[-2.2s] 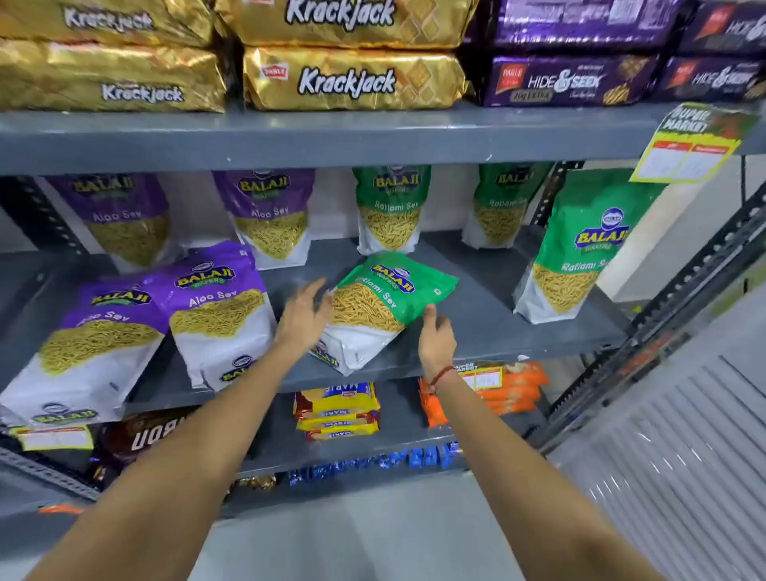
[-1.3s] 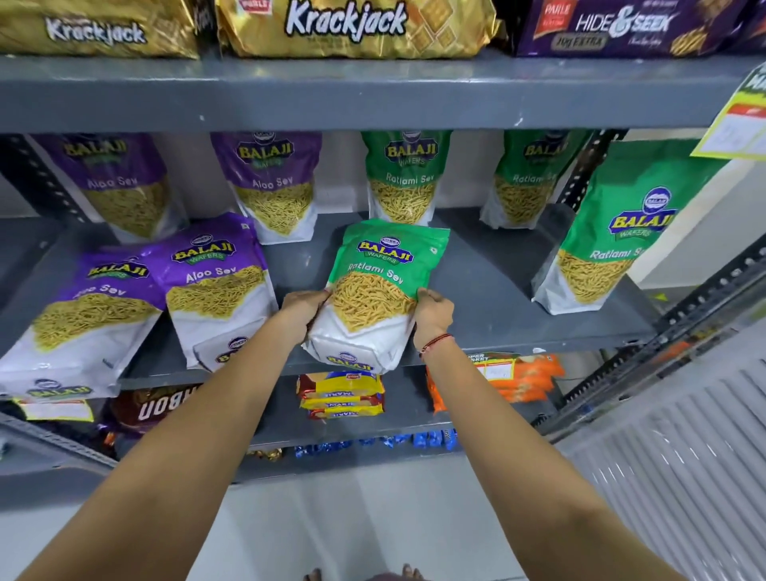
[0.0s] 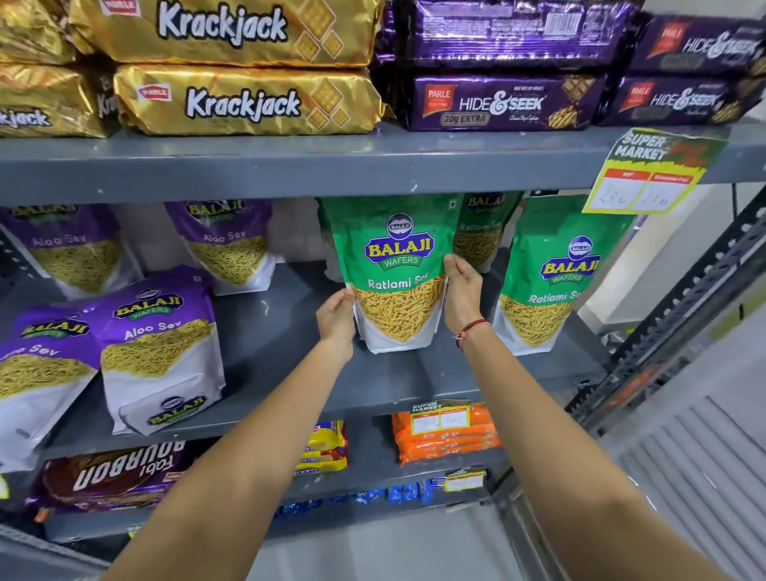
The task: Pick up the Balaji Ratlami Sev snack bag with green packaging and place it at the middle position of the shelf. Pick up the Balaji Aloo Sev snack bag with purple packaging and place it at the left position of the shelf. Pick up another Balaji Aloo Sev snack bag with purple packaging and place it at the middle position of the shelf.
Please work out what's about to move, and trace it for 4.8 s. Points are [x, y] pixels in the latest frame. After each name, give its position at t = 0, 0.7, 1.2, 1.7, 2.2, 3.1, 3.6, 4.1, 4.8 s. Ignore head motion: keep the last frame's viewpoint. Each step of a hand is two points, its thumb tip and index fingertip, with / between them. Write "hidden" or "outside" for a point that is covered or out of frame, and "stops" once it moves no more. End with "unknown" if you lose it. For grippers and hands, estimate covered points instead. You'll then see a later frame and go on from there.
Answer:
green Balaji Ratlami Sev bag: [397, 272] [424, 282] stops
purple Balaji Aloo Sev bag: [159, 350] [159, 350] [159, 350] [149, 346] [163, 304] [260, 293] [261, 291] [249, 288] [249, 288]
purple Balaji Aloo Sev bag: [36, 374] [36, 374] [36, 374] [36, 374] [36, 374] [36, 374] [36, 374] [36, 374] [11, 379]
left hand: [352, 289]/[355, 289] [345, 308]/[348, 299] [115, 360]/[111, 352] [141, 390]/[152, 386] [159, 387]/[157, 358] [248, 368]/[238, 334] [253, 361]/[231, 329] [53, 339]/[29, 322] outside
right hand: [444, 261]/[437, 261] [454, 305]/[459, 300] [268, 336]/[267, 337] [162, 395]/[194, 369] [186, 398]/[221, 342] [263, 375]/[297, 331] [263, 371]/[306, 336] [192, 367]/[212, 347] outside/[33, 408]

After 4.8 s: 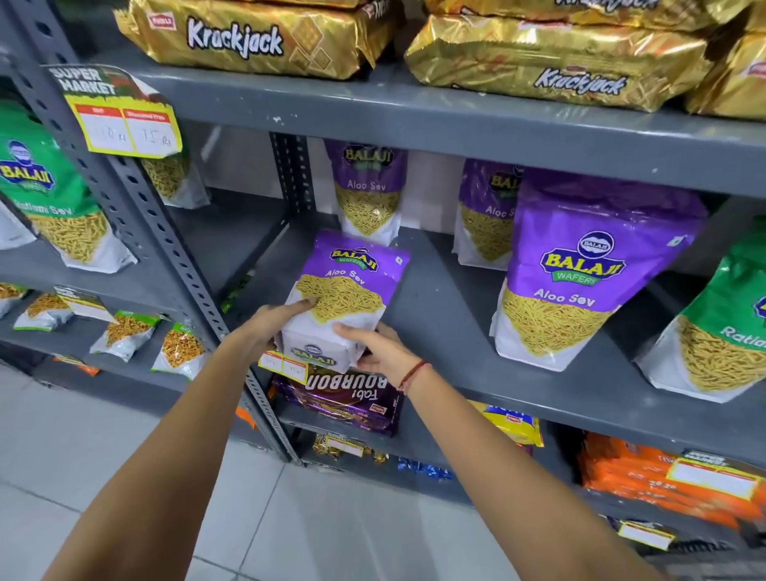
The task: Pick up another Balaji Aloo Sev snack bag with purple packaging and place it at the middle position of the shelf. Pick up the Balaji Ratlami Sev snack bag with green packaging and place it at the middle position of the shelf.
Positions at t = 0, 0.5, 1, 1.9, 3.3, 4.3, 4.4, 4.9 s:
purple Balaji Aloo Sev bag: [574, 273] [574, 273] [574, 273] [574, 273] [571, 282] [515, 277] [514, 275] [519, 273]
purple Balaji Aloo Sev bag: [341, 297] [356, 250] [356, 243] [332, 244] [314, 248] stops
left hand: [319, 301]/[304, 326] [331, 306]/[328, 288] [339, 301]/[331, 275] [318, 318]/[307, 288] [513, 361]/[501, 321] [468, 350]/[455, 319] [468, 350]/[455, 319] [543, 376]/[536, 368]
right hand: [334, 324]/[349, 324] [355, 336]/[382, 289] [360, 326]/[389, 278] [340, 324]/[363, 304] [547, 350]/[601, 337] [491, 346]/[521, 328] [491, 347]/[521, 330] [659, 368]/[681, 367]

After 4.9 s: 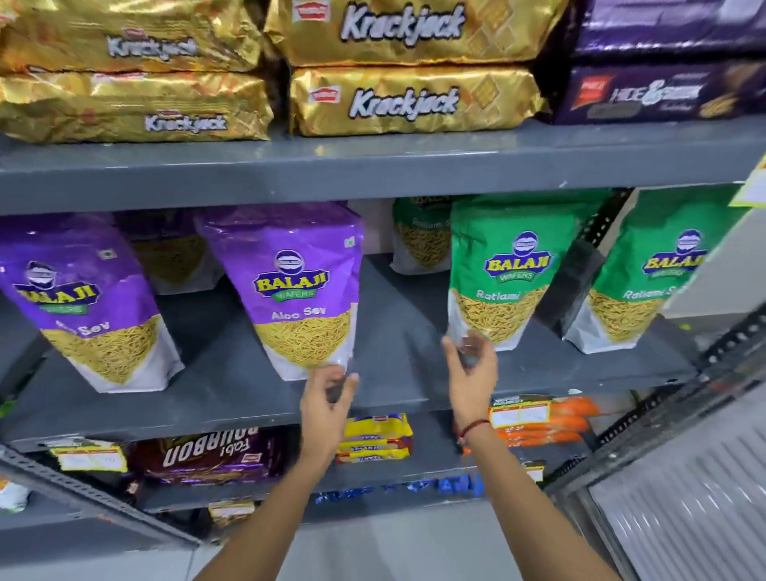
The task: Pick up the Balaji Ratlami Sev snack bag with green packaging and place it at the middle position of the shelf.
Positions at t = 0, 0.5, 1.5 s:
green Balaji Ratlami Sev bag: [509, 273] [500, 275] [468, 281]
left hand: [353, 378]/[347, 373] [477, 349]/[457, 319] [448, 356]/[431, 328]
right hand: [443, 339]/[462, 332] [488, 333]/[514, 306] [473, 352]/[493, 324]

